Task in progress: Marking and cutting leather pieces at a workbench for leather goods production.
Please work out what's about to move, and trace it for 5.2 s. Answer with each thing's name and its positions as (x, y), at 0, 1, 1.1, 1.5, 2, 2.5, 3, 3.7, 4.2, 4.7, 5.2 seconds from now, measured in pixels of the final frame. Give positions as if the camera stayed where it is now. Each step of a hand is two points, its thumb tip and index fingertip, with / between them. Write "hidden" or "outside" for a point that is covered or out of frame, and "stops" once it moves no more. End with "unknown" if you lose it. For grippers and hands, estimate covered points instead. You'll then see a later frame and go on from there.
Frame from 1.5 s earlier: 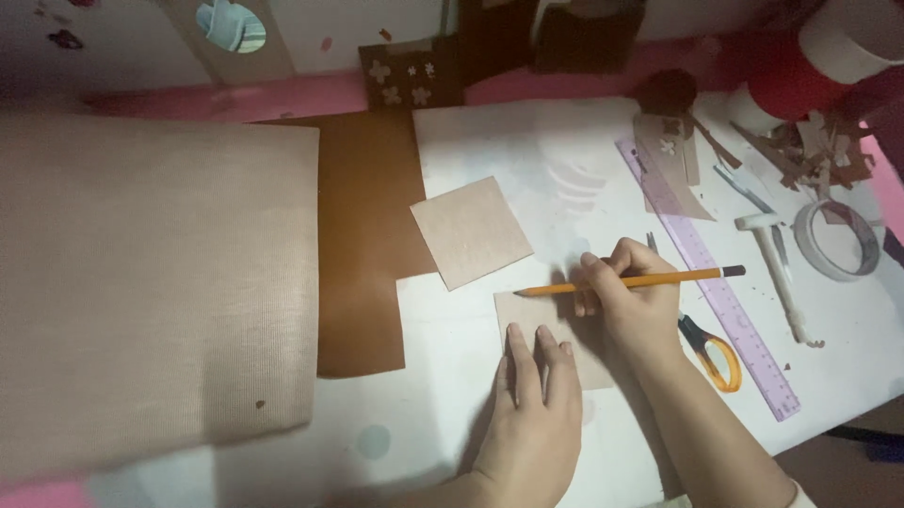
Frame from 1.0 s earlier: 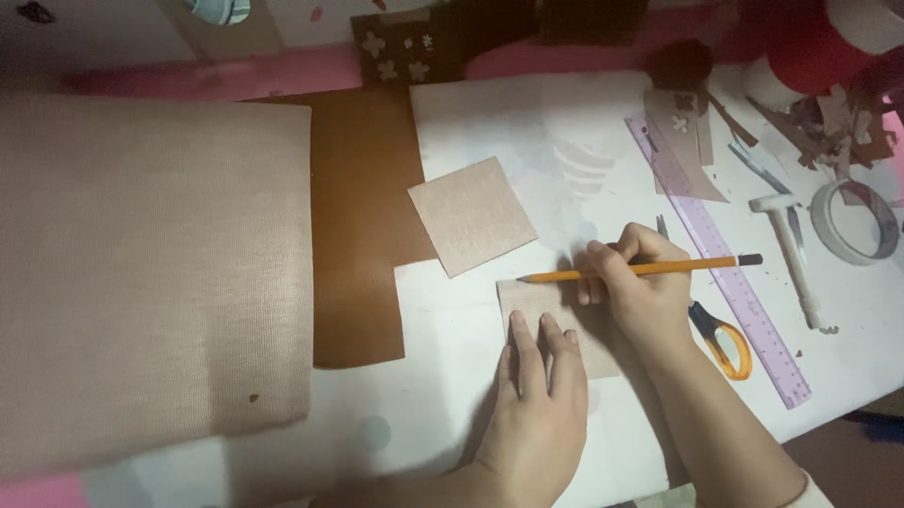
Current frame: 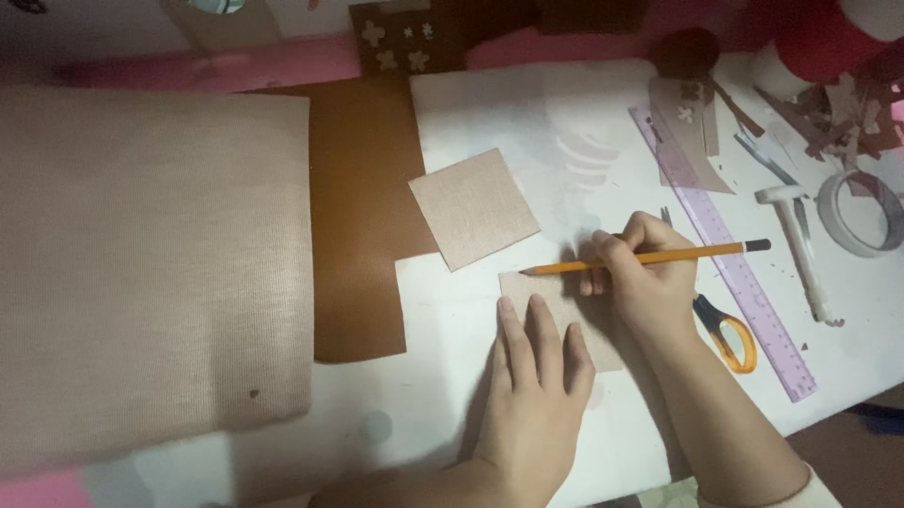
orange pencil: (646, 258) (647, 261) (646, 259) (723, 253) (636, 306) (645, 251) (642, 251) (676, 263) (611, 373) (613, 376) (606, 379)
left hand: (568, 402)/(575, 335) (566, 398)/(573, 333) (566, 397)/(572, 333) (564, 399)/(573, 328) (567, 407)/(565, 358) (566, 395)/(565, 358) (563, 387)/(565, 351) (566, 391)/(566, 340) (560, 419)/(569, 362) (590, 431)/(565, 353) (591, 442)/(561, 362)
right hand: (598, 237)/(622, 258) (601, 242)/(628, 266) (600, 238)/(627, 260) (693, 216)/(699, 231) (591, 268)/(607, 296) (600, 234)/(629, 260) (597, 239)/(625, 261) (644, 227)/(660, 259) (568, 352)/(589, 361) (570, 350)/(589, 362) (561, 358)/(578, 364)

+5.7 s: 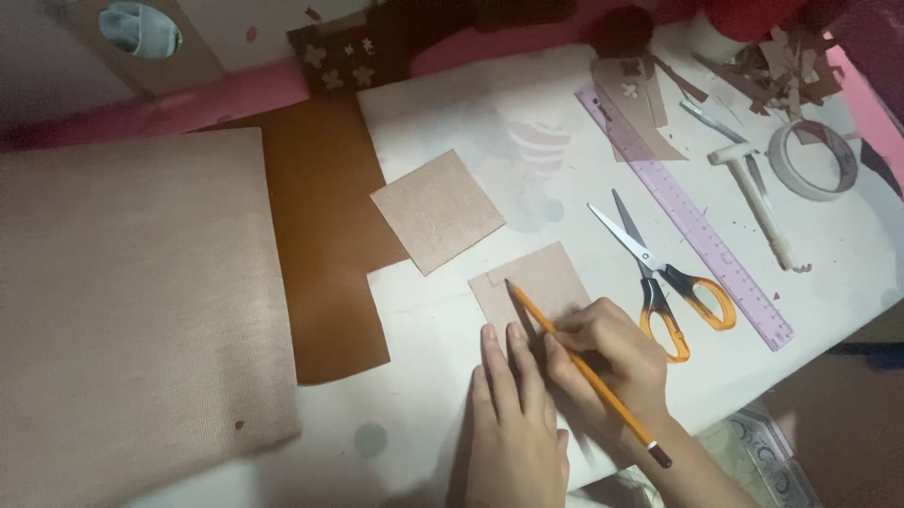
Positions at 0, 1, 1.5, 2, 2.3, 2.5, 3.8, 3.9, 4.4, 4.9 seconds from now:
orange pencil: (585, 370) (607, 363) (676, 322) (677, 252) (686, 313) (686, 315) (685, 317) (684, 317) (687, 314) (696, 308)
beige leather square with brown reverse: (538, 306) (540, 309) (540, 315) (514, 343) (511, 346) (513, 344) (513, 342) (512, 344) (513, 342) (518, 339)
left hand: (577, 434)/(536, 357) (578, 435)/(544, 354) (583, 423)/(552, 379) (578, 412)/(542, 327) (583, 411)/(555, 343) (584, 409)/(554, 339) (583, 407)/(558, 329) (586, 409)/(559, 336) (583, 405)/(558, 334) (589, 403)/(563, 328)
right hand: (546, 348)/(562, 357) (576, 328)/(589, 344) (629, 292)/(636, 258) (611, 214)/(624, 258) (620, 265)/(623, 305) (618, 264)/(627, 306) (614, 270)/(623, 311) (609, 274)/(619, 311) (618, 267)/(629, 309) (631, 268)/(634, 303)

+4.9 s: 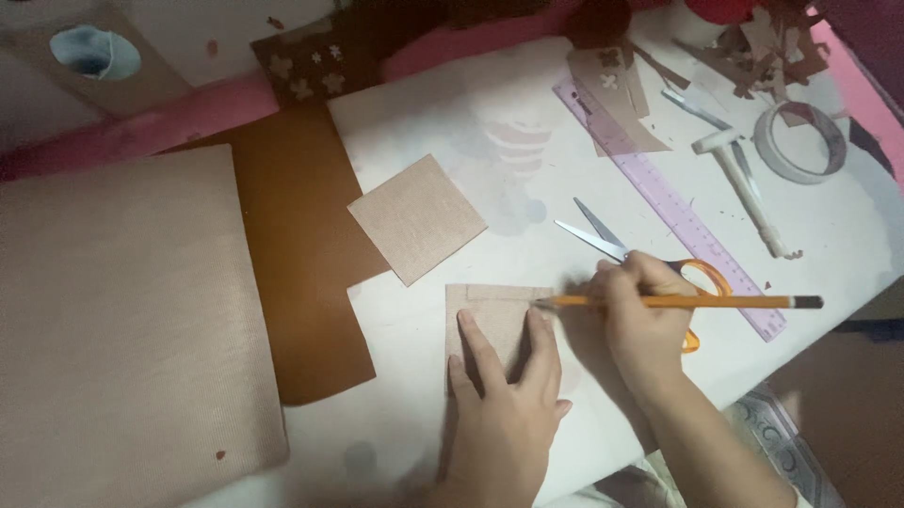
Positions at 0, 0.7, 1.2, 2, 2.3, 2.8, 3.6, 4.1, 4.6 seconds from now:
orange pencil: (677, 302) (667, 183) (701, 192) stops
orange-handled scissors: (643, 267) (643, 267) (645, 278) (676, 299) (630, 338) (578, 434) (558, 426) stops
beige leather square with brown reverse: (500, 341) (494, 357) (498, 322) (508, 318) (483, 306) (494, 317) (498, 331) stops
left hand: (573, 403)/(544, 329) (493, 368)/(439, 274) (476, 337)/(476, 288) (494, 355)/(486, 304) (467, 346)/(425, 264) (456, 333)/(458, 304) (462, 347)/(465, 322) (466, 347)/(463, 311) (461, 345)/(460, 317)
right hand: (609, 265)/(613, 301) (703, 220)/(686, 166) (680, 365)/(716, 330) (572, 353)/(608, 330) (599, 435)/(586, 411) outside outside outside outside

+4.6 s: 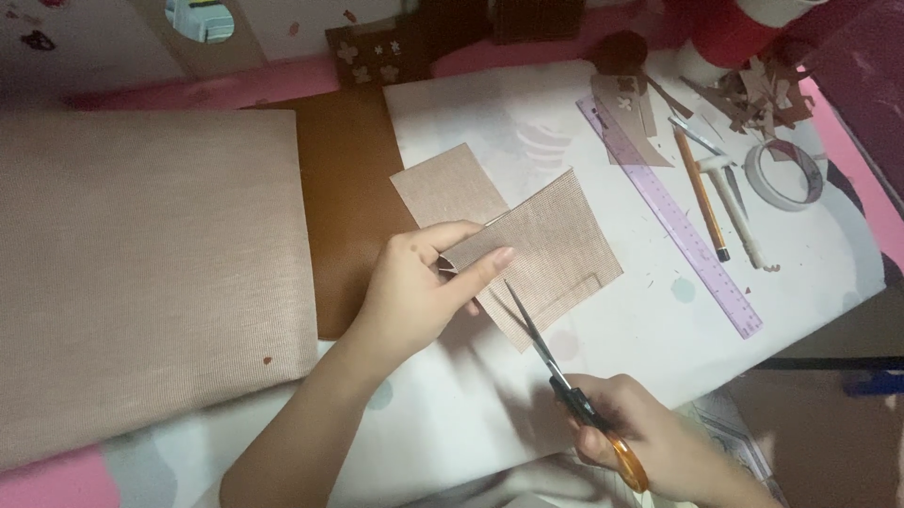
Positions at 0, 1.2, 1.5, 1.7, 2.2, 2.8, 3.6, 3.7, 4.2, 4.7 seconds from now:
orange-handled scissors: (562, 384) (570, 357) (570, 347) (567, 350) (567, 346) (585, 360) (563, 351) (558, 348) (552, 344) (548, 340)
beige leather square with brown reverse: (534, 258) (532, 232) (515, 236) (512, 239) (517, 240) (529, 260) (515, 248) (512, 247) (507, 244) (503, 241)
left hand: (505, 263)/(503, 246) (509, 276)/(498, 240) (522, 293)/(502, 264) (518, 294)/(484, 285) (522, 289)/(501, 299) (520, 301)/(501, 280) (520, 293)/(493, 285) (519, 294)/(503, 289) (516, 289)/(499, 286) (515, 287)/(496, 279)
right hand: (574, 430)/(573, 447) (572, 393)/(552, 402) (572, 386)/(557, 402) (571, 387)/(556, 403) (582, 382)/(553, 371) (615, 400)/(577, 388) (567, 392)/(541, 400) (566, 382)/(532, 398) (557, 380)/(530, 398) (555, 382)/(522, 388)

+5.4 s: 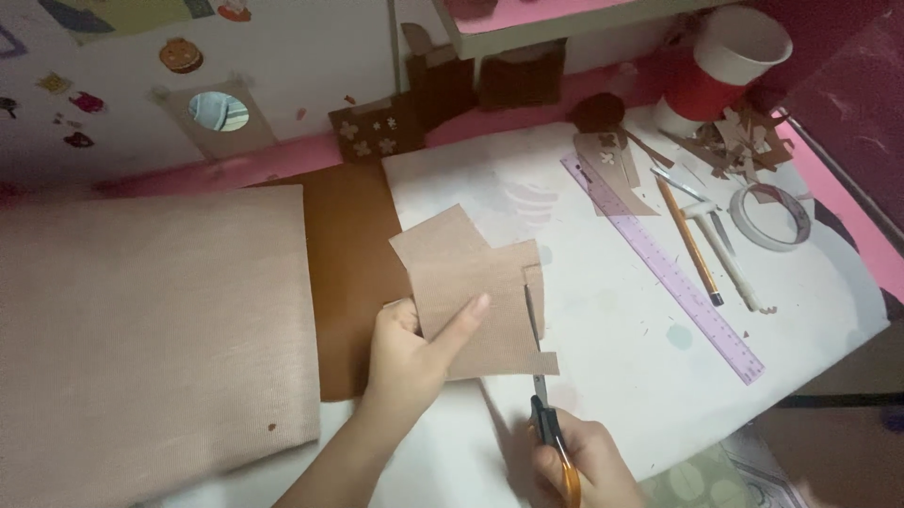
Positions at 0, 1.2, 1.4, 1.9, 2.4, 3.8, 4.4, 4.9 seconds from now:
orange-handled scissors: (542, 397) (552, 396) (554, 394) (556, 395) (558, 394) (634, 429) (627, 425) (626, 429)
beige leather square with brown reverse: (480, 312) (496, 338) (498, 343) (500, 347) (503, 350) (470, 335) (503, 376) (508, 383)
left hand: (477, 311)/(470, 329) (494, 335)/(474, 344) (497, 339)/(478, 350) (497, 339)/(478, 357) (503, 345)/(479, 365) (466, 337)/(454, 312) (493, 377)/(497, 348) (499, 384)/(504, 358)
right hand: (540, 441)/(533, 459) (555, 438)/(532, 454) (560, 435)/(532, 448) (565, 436)/(529, 451) (560, 436)/(534, 450) (652, 458)/(640, 462) (639, 463)/(648, 486) (639, 470)/(653, 488)

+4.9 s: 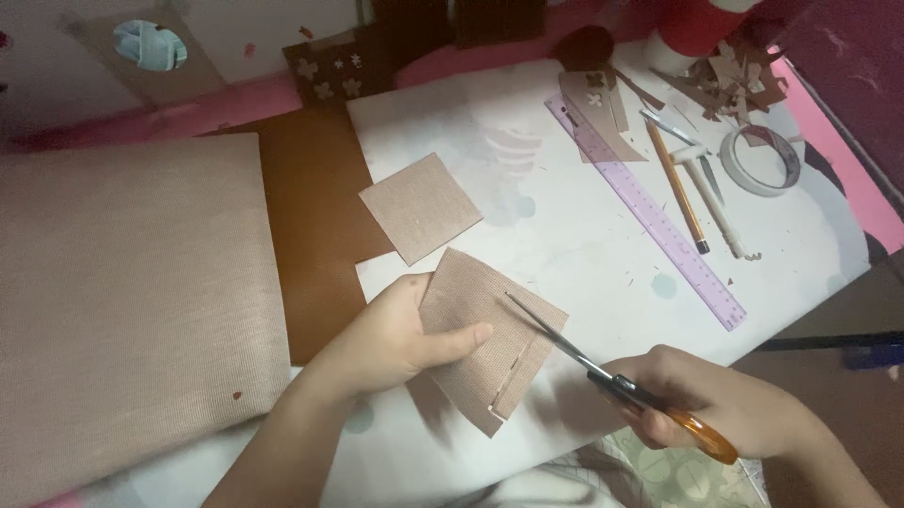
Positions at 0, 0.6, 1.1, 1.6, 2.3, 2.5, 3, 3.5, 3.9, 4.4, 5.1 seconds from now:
orange-handled scissors: (610, 380) (607, 370) (605, 371) (643, 349) (626, 261) (642, 260) stops
beige leather square with brown reverse: (489, 337) (485, 332) (483, 332) (444, 276) (449, 260) (436, 239) (379, 212) (398, 207) (337, 179) (367, 186) (476, 259)
beige leather square: (421, 209) (421, 209) (421, 209) (421, 209) (421, 209) (421, 209) (421, 209) (421, 209) (421, 209) (487, 197) (463, 203)
narrow leather offcut strip: hidden hidden hidden hidden (453, 325) (453, 325) (499, 278) (698, 119) (682, 117) stops
left hand: (479, 339)/(485, 312) (478, 330)/(482, 303) (478, 328)/(479, 302) (446, 276)/(432, 270) (445, 267)/(440, 246) (416, 246)/(406, 229) (360, 230)/(369, 210) (396, 222)/(378, 188) (304, 212)/(296, 181) (337, 208)/(320, 177) (477, 274)/(482, 238)
right hand: (622, 420)/(634, 434) (623, 422)/(629, 431) (607, 412)/(629, 426) (621, 364)/(639, 386) (614, 301)/(652, 272) (592, 287)/(597, 264) (526, 293)/(528, 290) (661, 149)/(672, 135) (438, 219)/(476, 190) (525, 198)/(533, 187) (518, 216)/(500, 210)

